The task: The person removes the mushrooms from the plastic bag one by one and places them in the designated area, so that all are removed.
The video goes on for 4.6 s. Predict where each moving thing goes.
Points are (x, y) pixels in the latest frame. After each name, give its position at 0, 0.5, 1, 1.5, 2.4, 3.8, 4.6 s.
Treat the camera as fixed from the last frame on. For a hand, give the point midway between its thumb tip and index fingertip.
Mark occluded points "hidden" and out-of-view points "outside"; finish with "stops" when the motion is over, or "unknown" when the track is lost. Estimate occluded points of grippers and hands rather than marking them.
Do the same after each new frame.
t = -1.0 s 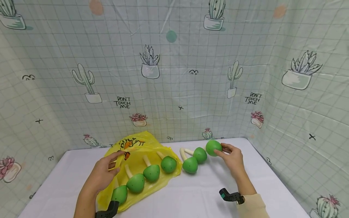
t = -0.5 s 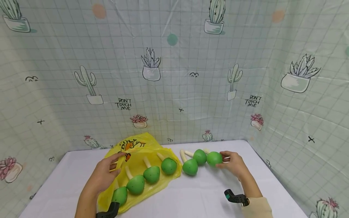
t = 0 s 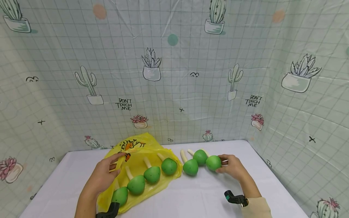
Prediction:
right hand: (217, 163) (217, 164) (220, 159) (222, 152) (215, 147) (175, 155) (157, 165)

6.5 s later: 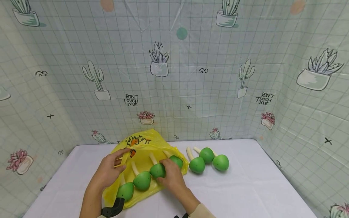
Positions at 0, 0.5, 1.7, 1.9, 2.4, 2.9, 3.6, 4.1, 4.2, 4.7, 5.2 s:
green toy mushroom with white stem: (157, 170) (158, 170) (163, 164) (165, 164) (178, 160) (190, 153) (214, 144) (231, 146) (232, 147) (235, 154) (235, 158)
right hand: (161, 170) (160, 169) (167, 163) (170, 163) (183, 158) (195, 152) (219, 143) (234, 143) (237, 144) (240, 152) (239, 156)

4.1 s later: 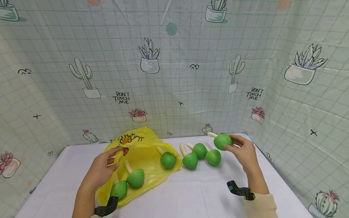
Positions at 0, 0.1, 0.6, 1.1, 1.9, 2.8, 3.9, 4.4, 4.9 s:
green toy mushroom with white stem: (222, 141) (224, 142) (227, 149) (226, 153) stops
right hand: (226, 138) (228, 139) (232, 146) (231, 151) (231, 150) (228, 142) (193, 145) (179, 152) (165, 158)

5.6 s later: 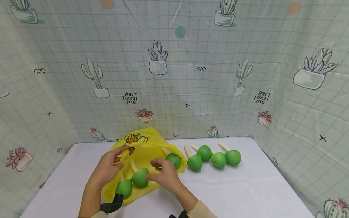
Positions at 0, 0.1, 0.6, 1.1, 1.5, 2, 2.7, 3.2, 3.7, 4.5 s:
green toy mushroom with long white stem: (140, 176) (140, 176) (140, 176) (140, 176) (141, 175) (147, 173) (160, 170) (179, 160) (199, 152) (213, 159)
right hand: (150, 168) (148, 169) (144, 173) (144, 174) (145, 174) (150, 170) (163, 167) (181, 159) (202, 150) (215, 157)

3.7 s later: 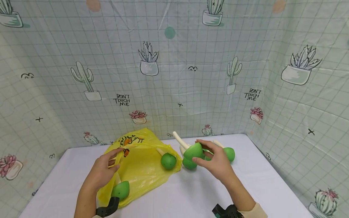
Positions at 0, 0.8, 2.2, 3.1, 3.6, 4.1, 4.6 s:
green toy mushroom with long white stem: (192, 151) (207, 157) (206, 170) (205, 173) stops
right hand: (195, 149) (209, 155) (208, 169) (209, 170) (208, 165) (195, 161) (174, 163)

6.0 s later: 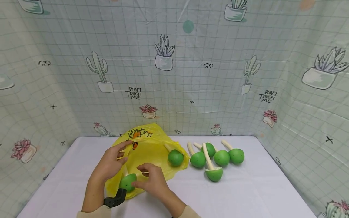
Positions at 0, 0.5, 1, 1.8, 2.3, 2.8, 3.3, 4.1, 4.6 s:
green toy mushroom with white stem: (128, 182) (128, 181) (128, 181) (130, 179) (138, 177) (158, 175) (174, 171) (215, 158) (233, 161)
right hand: (137, 175) (132, 178) (131, 179) (134, 178) (142, 175) (161, 174) (177, 169) (217, 158) (236, 159)

